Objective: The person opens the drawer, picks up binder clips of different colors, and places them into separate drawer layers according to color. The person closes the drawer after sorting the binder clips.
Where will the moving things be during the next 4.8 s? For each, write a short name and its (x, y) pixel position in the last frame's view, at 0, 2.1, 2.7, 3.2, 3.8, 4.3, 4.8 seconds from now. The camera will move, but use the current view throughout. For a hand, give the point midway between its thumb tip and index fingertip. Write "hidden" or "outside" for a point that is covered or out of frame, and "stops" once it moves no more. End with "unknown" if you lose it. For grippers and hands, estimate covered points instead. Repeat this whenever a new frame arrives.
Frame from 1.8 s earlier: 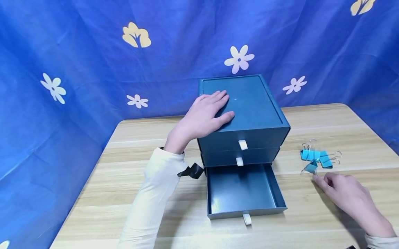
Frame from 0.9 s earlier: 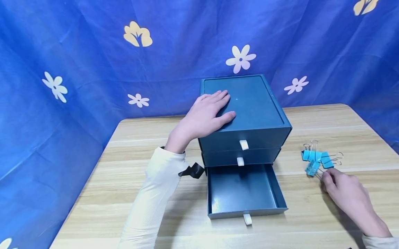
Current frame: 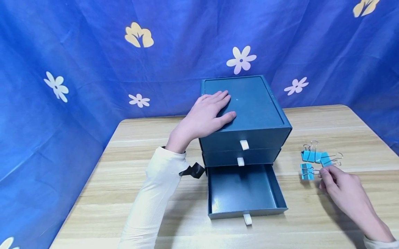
teal binder clip: (307, 172) (280, 185) (270, 193) (270, 198) (266, 201) stops
right hand: (313, 174) (286, 186) (274, 193) (268, 196) (269, 195) (296, 169) (326, 154)

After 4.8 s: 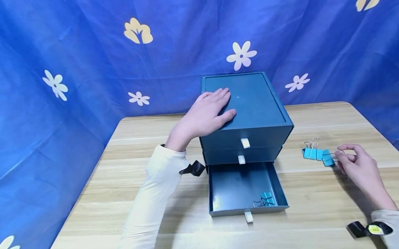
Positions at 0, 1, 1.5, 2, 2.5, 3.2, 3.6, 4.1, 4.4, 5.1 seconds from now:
teal binder clip: (328, 158) (329, 161) (327, 164) (323, 165) (303, 169) (278, 181) (252, 188) (239, 197) (240, 197) (236, 199)
right hand: (328, 151) (328, 157) (330, 163) (330, 164) (310, 173) (286, 180) (252, 188) (238, 193) (241, 193) (236, 197)

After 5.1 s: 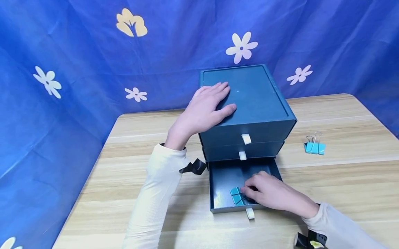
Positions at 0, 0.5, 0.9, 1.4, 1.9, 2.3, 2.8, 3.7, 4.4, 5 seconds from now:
teal binder clip: (315, 148) (315, 148) (315, 148) (315, 148) (315, 148) (315, 148) (315, 148) (317, 149) (313, 151) (313, 156)
right hand: (237, 195) (241, 199) (246, 182) (286, 162) (303, 150) (311, 143) (315, 135) (308, 134) (310, 140) (309, 145)

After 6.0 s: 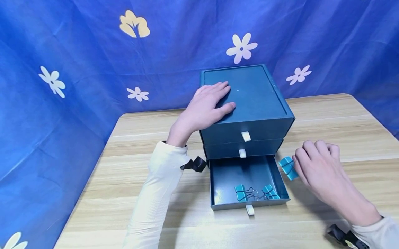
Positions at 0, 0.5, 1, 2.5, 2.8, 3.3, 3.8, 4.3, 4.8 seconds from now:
teal binder clip: (289, 168) (280, 171) (265, 177) (230, 195) (231, 193) (231, 195) stops
right hand: (289, 160) (279, 162) (260, 169) (219, 188) (222, 189) (217, 190) (214, 188) (212, 192) (211, 190)

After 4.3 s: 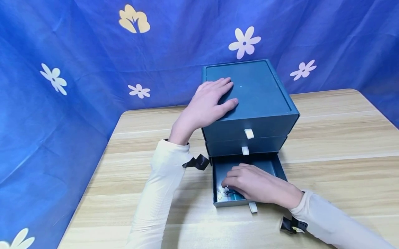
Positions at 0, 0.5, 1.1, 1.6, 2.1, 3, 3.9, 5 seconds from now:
dark teal drawer with white pull tab: (250, 181) (250, 181) (250, 181) (250, 181) (250, 181) (247, 178) (246, 168) (243, 158)
right hand: (215, 189) (213, 187) (239, 210) (227, 244) (232, 221) (233, 207) (233, 188) (231, 167)

